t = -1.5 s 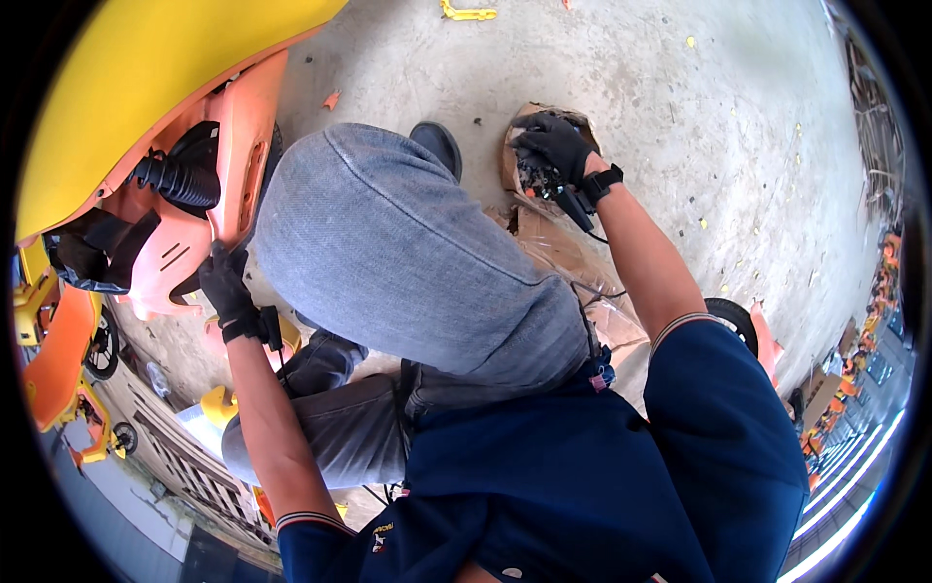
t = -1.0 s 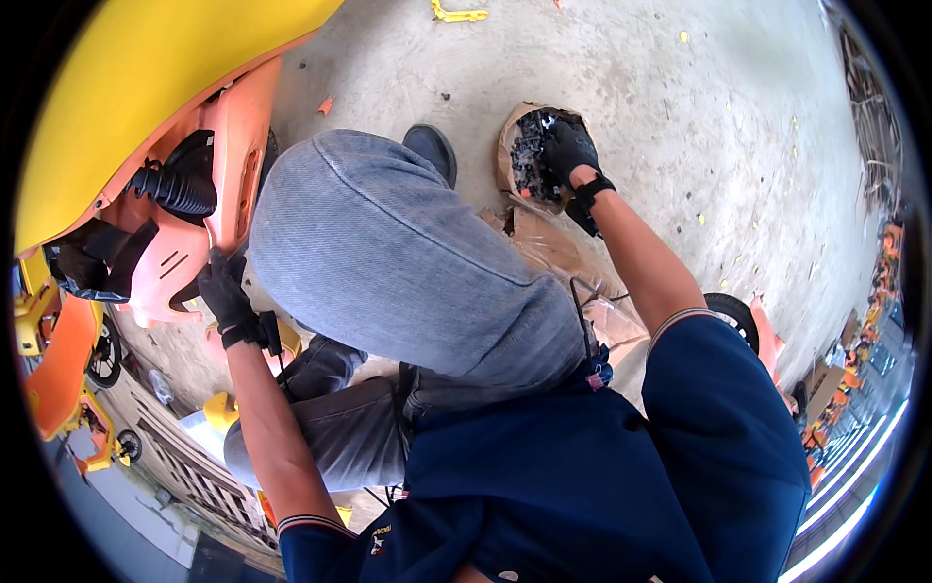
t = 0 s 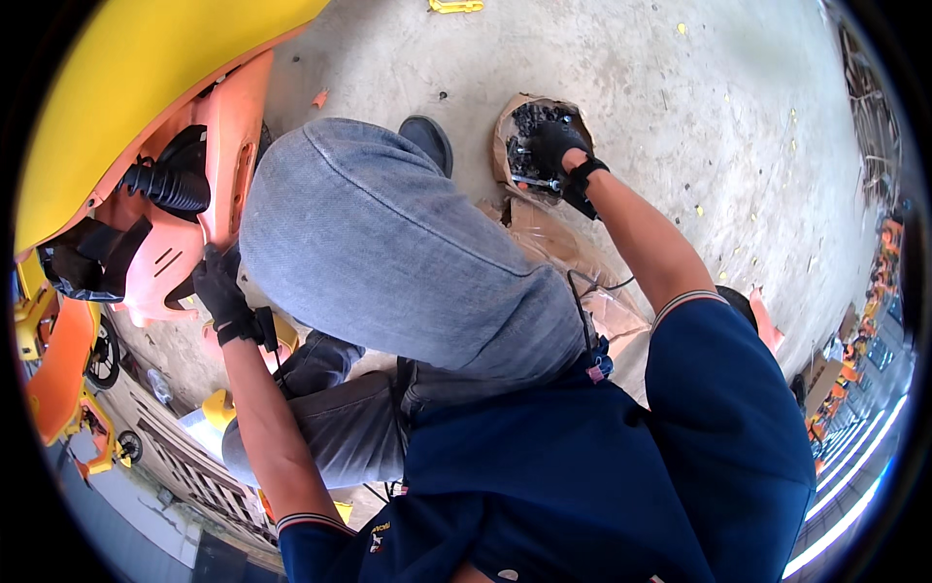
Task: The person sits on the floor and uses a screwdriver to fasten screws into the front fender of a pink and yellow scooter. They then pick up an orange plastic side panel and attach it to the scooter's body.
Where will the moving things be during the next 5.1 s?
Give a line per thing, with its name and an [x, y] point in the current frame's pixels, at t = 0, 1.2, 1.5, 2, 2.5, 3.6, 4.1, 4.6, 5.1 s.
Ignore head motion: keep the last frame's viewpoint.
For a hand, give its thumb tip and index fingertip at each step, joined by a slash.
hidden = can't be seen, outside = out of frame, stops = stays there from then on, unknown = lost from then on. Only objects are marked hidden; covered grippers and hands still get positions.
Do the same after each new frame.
right hand: [534, 144]/[534, 139] [538, 138]/[553, 112] [523, 161]/[525, 149] [546, 193]/[550, 193] [544, 153]/[548, 146] [527, 115]/[532, 111] [527, 128]/[520, 122] [526, 126]/[512, 126] [532, 137]/[530, 131]

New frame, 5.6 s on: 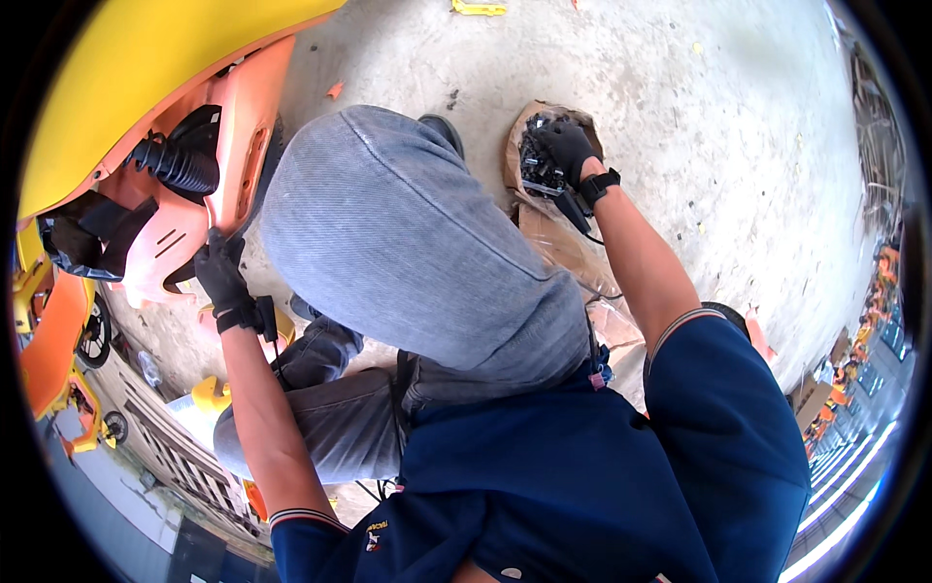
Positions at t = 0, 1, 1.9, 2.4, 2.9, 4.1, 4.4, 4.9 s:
right hand: [543, 142]/[537, 138] [555, 124]/[551, 125] [553, 168]/[554, 176] [562, 143]/[567, 141] [561, 148]/[563, 146] [571, 133]/[564, 126] [580, 160]/[578, 163] [554, 193]/[553, 191]

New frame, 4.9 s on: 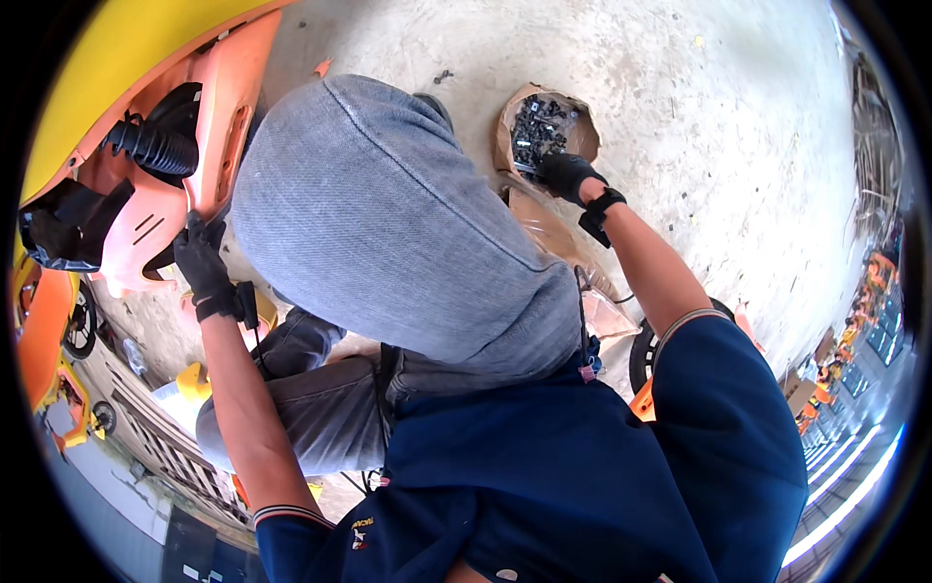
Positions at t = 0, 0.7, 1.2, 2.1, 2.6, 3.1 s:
small metal screw: hidden hidden hidden hidden [546, 135] [524, 145]
left hand: [197, 217]/[206, 217] [195, 215]/[207, 220] [195, 217]/[204, 216] [198, 217]/[206, 218] [195, 215]/[206, 219] [220, 224]/[214, 221]
right hand: [546, 177]/[544, 176] [567, 151]/[567, 144] [556, 144]/[565, 125] [549, 141]/[551, 139] [559, 129]/[549, 134] [538, 170]/[539, 164]

